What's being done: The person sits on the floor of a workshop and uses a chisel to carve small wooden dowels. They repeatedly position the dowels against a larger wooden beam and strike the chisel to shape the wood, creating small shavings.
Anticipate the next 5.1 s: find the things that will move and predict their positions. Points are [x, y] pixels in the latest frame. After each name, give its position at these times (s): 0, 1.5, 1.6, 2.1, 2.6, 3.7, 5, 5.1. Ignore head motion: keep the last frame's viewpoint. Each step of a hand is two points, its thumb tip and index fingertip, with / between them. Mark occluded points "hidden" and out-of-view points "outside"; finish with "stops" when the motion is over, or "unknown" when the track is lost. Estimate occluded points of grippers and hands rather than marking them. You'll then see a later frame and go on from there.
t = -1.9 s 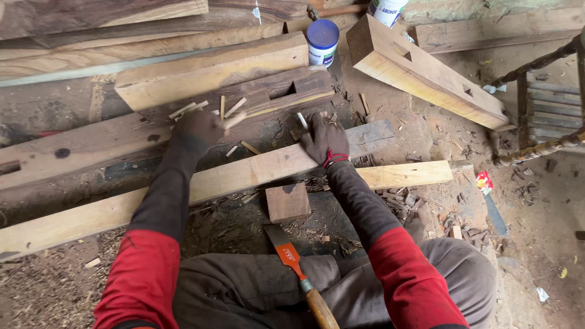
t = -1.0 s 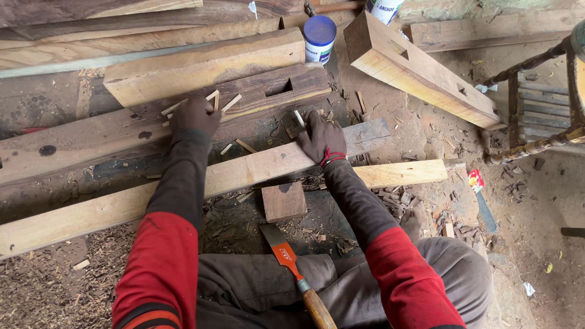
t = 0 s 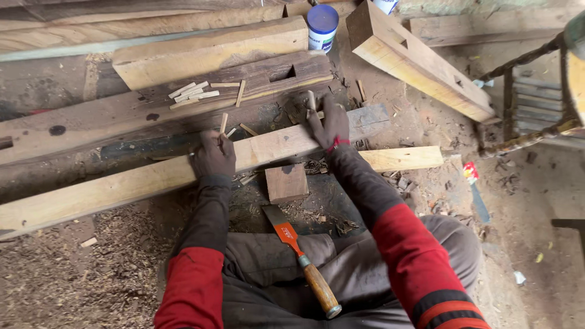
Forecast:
orange chisel with wooden handle: [300, 254] [294, 254] [292, 254] [295, 255] outside hidden hidden hidden
square wooden block: [287, 183] [287, 183] [287, 183] [282, 191] [261, 199] [149, 246] stops
long pale wooden beam: [187, 171] [187, 171] [187, 171] [187, 171] [187, 171] [164, 190] [167, 140] [168, 143]
short yellow wooden plank: [393, 160] [393, 160] [393, 160] [393, 160] [393, 160] [393, 160] [393, 160] [378, 161]
small wooden dowel: [311, 101] [297, 224] [301, 221] [314, 268] outside hidden hidden hidden
small wooden dowel: [224, 123] [270, 159] [261, 167] [272, 183] hidden [160, 188] [160, 161] [147, 170]
left hand: [223, 137]/[218, 137] [264, 168]/[259, 154] [257, 168]/[252, 159] [275, 182]/[262, 165] [277, 194]/[265, 164] [143, 196]/[156, 191] [159, 148]/[168, 145] [148, 152]/[159, 148]
right hand: [312, 113]/[322, 107] [285, 236]/[287, 213] [289, 232]/[287, 211] [307, 280]/[307, 271] outside [367, 149]/[369, 130] [355, 147]/[341, 136] [375, 168]/[368, 145]

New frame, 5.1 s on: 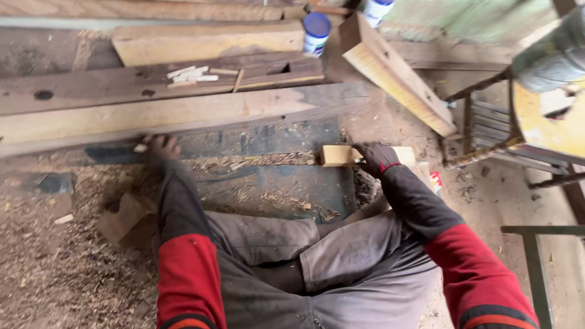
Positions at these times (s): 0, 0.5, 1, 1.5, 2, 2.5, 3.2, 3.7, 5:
short yellow wooden plank: [366, 155] [358, 123] [307, 170] [288, 177] [278, 178] [269, 173] [261, 169] stops
small wooden dowel: hidden [367, 128] [312, 158] [295, 166] [279, 175] [271, 169] [262, 142] [259, 163] [255, 142]
small wooden dowel: [141, 148] [173, 149] [215, 141] [228, 146] [241, 152] [249, 147] [247, 142] [251, 137] [246, 133]
left hand: [141, 133]/[152, 131] [180, 137]/[193, 132] [227, 136]/[234, 139] [241, 141]/[243, 145] [252, 164]/[248, 162] [255, 159]/[249, 150] [253, 150]/[244, 145] [255, 147]/[247, 139] [246, 147]/[241, 124]
right hand: [361, 164]/[355, 144] [348, 136]/[368, 124] [293, 159]/[319, 158] [273, 173]/[297, 165] [262, 178]/[286, 161] [253, 175]/[280, 161] [270, 138]/[271, 126] [269, 164]/[267, 158] [460, 256]/[471, 250]

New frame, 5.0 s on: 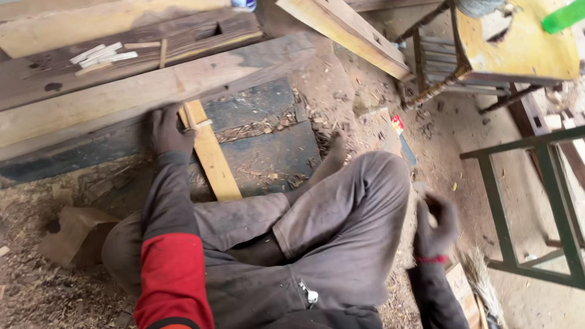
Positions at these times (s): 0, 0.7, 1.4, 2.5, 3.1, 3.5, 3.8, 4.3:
orange chisel with wooden handle: hidden [345, 310] [389, 267] [255, 158] [254, 160] [270, 158] [263, 158] [246, 163]
small wooden dowel: [202, 124] [192, 123] [182, 121] [183, 121] [182, 123] [204, 126] stops
small wooden dowel: [189, 115] [180, 114] [169, 113] [170, 112] [169, 115] [194, 116] stops
left hand: [193, 131]/[181, 107] [220, 109]/[213, 88] [188, 119]/[184, 100] [177, 131]/[170, 126] [175, 126]/[162, 117] [197, 134]/[179, 115] [201, 131]/[185, 117] [203, 131]/[185, 116]
right hand: [420, 203]/[429, 195] outside/[356, 319] [386, 261]/[383, 264] [256, 193]/[265, 185] [254, 193]/[262, 183] [267, 191]/[276, 186] [263, 186]/[267, 186] [248, 183]/[250, 188]

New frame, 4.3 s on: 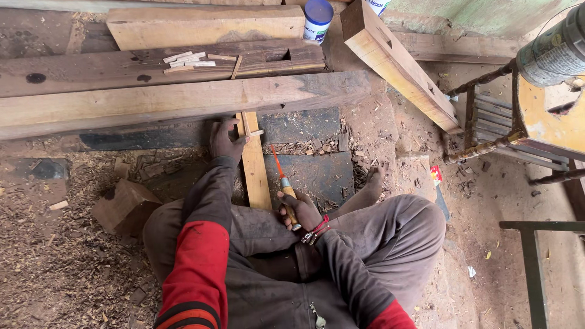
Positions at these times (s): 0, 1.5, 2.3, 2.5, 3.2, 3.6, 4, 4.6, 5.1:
orange chisel with wooden handle: [282, 175] [285, 168] [273, 176] [272, 175] [270, 172] [286, 162] [314, 166] [306, 164] [303, 166]
small wooden dowel: [253, 134] [250, 136] hidden hidden hidden [252, 136] [254, 133] [246, 128] [207, 133]
small wooden dowel: [246, 124] [248, 124] [252, 122] [251, 122] [249, 121] [253, 118] stops
left hand: [248, 139]/[236, 122] [253, 137]/[228, 117] [249, 137]/[225, 116] [248, 137]/[225, 115] [247, 135]/[220, 116] [250, 138]/[221, 121] [246, 136]/[245, 128] [237, 134]/[239, 130] [243, 126]/[244, 108]
right hand: [281, 194]/[282, 200] [286, 195]/[290, 177] [279, 200]/[282, 182] [278, 200]/[280, 180] [275, 194]/[277, 174] [295, 186]/[299, 168] [317, 186]/[320, 171] [310, 185]/[313, 172] [308, 185]/[311, 172]

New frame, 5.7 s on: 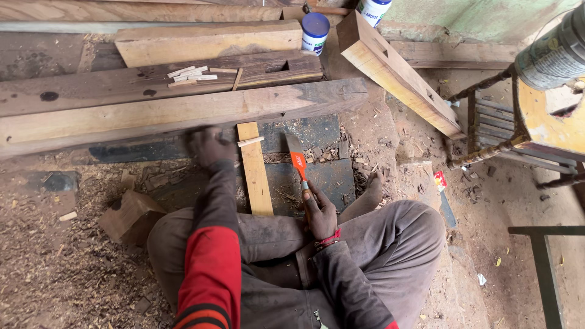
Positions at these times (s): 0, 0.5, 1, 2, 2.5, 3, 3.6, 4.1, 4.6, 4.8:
orange chisel with wooden handle: [303, 175] [302, 176] [302, 176] [300, 176] [285, 181] [277, 179] [277, 186] [275, 178] [275, 177] [281, 183]
small wooden dowel: [222, 136] [232, 128] [253, 136] [252, 134] [253, 134] [254, 132] [254, 136] [252, 129] [254, 131] [256, 132]
left hand: [227, 141]/[221, 135] [232, 136]/[220, 126] [244, 141]/[239, 133] [259, 147]/[232, 129] [259, 147]/[235, 135] [257, 148]/[231, 135] stops
right hand: [306, 193]/[310, 181] [306, 192]/[308, 180] [307, 194]/[309, 181] [303, 194]/[306, 181] [289, 203]/[293, 186] [283, 200]/[286, 185] [284, 204]/[285, 190] [287, 204]/[288, 190] stops

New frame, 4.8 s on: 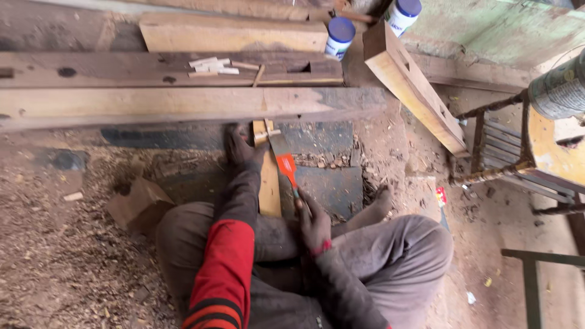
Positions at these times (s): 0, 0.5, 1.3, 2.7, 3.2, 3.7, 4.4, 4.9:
orange chisel with wooden handle: [292, 181] [287, 178] [291, 178] [290, 181] [288, 173] [289, 173] [297, 173] [315, 167]
small wooden dowel: [269, 126] [267, 127] [267, 124] [267, 127] [267, 123] [268, 124] [274, 121] [79, 142]
left hand: [267, 143]/[240, 125] [265, 145]/[238, 128] [267, 140]/[244, 117] [268, 139]/[246, 124] [272, 142]/[248, 128] [269, 141]/[246, 127] [263, 130]/[257, 127] [250, 115]/[246, 114]
right hand: [299, 201]/[299, 188] [294, 193]/[294, 183] [297, 198]/[298, 186] [296, 196]/[297, 186] [298, 194]/[299, 184] [298, 192]/[298, 181] [308, 193]/[306, 181] [321, 187]/[320, 176]

